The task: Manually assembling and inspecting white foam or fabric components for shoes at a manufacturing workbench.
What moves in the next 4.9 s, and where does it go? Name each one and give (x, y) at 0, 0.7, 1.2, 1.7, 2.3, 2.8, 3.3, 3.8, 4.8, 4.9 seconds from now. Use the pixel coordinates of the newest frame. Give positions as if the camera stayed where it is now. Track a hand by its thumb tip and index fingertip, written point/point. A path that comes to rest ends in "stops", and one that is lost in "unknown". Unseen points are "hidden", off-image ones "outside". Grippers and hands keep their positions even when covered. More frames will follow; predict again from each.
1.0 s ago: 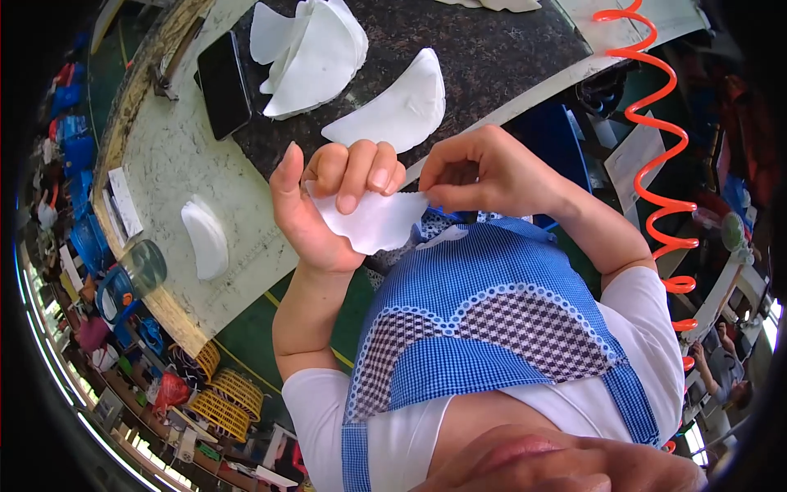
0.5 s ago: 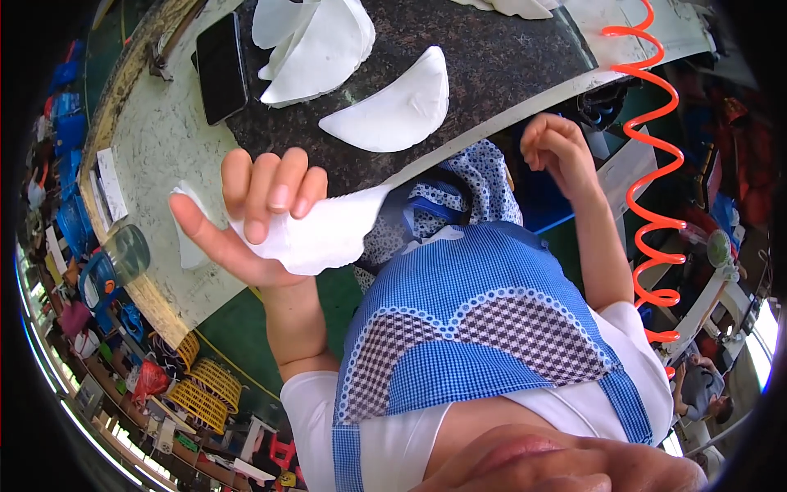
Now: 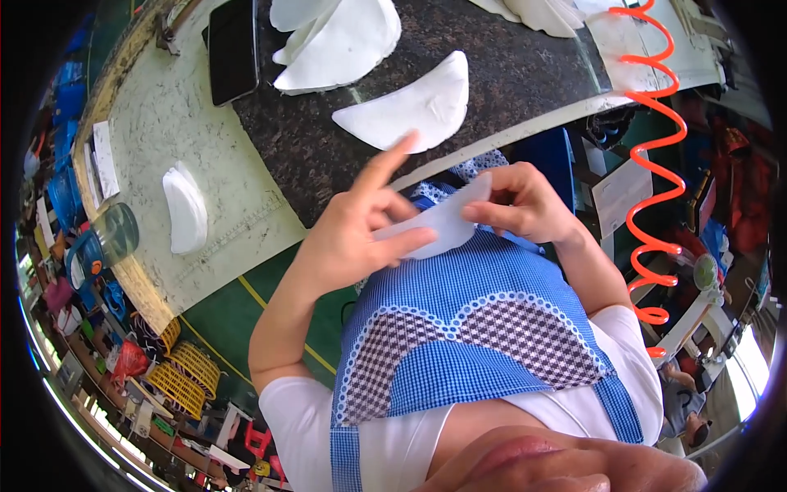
thin white adhesive crescent piece: (440, 225) (414, 110) (415, 112) hidden hidden hidden hidden hidden hidden hidden
white crescent fabric piece: hidden hidden (310, 7) (415, 106) (418, 102) stops
thin white adhesive crescent piece: hidden hidden hidden outside (496, 46) (439, 149) (479, 154) (461, 213) (419, 110) (420, 112)
tan backing paper: hidden hidden hidden hidden hidden hidden (480, 123) (543, 123) hidden hidden
left hand: (433, 224)/(424, 164) (389, 130)/(368, 130) (279, 23)/outside (416, 135)/(427, 121) (462, 98)/(468, 61) (437, 118)/(407, 74) (458, 166)/(481, 175) (415, 220)/(379, 219) (388, 97)/(366, 46) (390, 102)/(372, 51)
right hand: (467, 216)/(462, 209) (441, 115)/(485, 108) (512, 96)/(538, 117) (541, 7)/(554, 7) (465, 73)/(460, 51) (457, 117)/(449, 115) (502, 97)/(482, 127) (585, 90)/(562, 89) (450, 121)/(459, 127) (449, 122)/(461, 128)

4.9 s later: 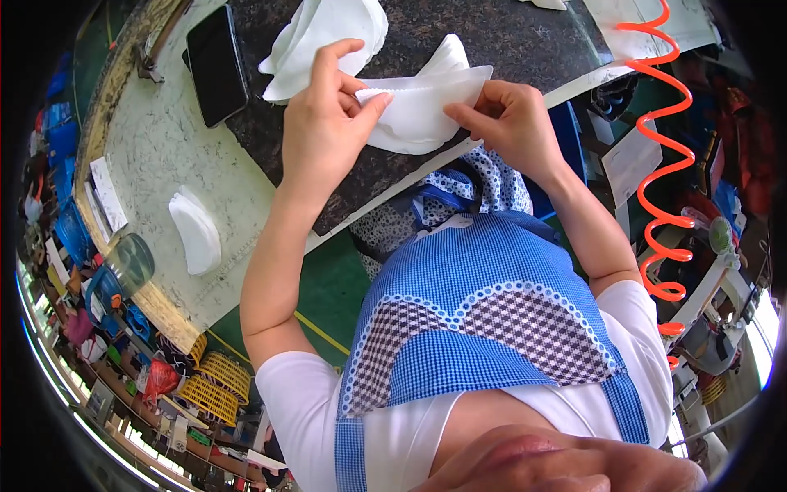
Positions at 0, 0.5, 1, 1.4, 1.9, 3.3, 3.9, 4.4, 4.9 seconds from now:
white crescent fabric piece: (422, 98) (426, 107) (431, 117) (429, 113) (429, 113) (429, 113) (429, 113) hidden hidden
thin white adhesive crescent piece: (421, 107) (447, 179) (434, 121) (430, 116) (430, 116) (430, 116) (430, 116) hidden hidden
thin white adhesive crescent piece: hidden hidden hidden outside (374, 38) (503, 167) (447, 211) (416, 124) (419, 109)
left hand: (388, 100)/(362, 50) (396, 181)/(438, 135) (338, 135)/(354, 104) (435, 190)/(431, 132) (485, 103)/(533, 63) (531, 268)/(508, 267) (468, 221)/(452, 165) (386, 134)/(359, 105) (461, 193)/(454, 142)
right hand: (451, 113)/(464, 116) (462, 200)/(476, 164) (457, 105)/(468, 42) outside (497, 32)/(493, 16) (481, 32)/(460, 69) (474, 221)/(471, 208) (444, 110)/(462, 112) (453, 108)/(482, 102)

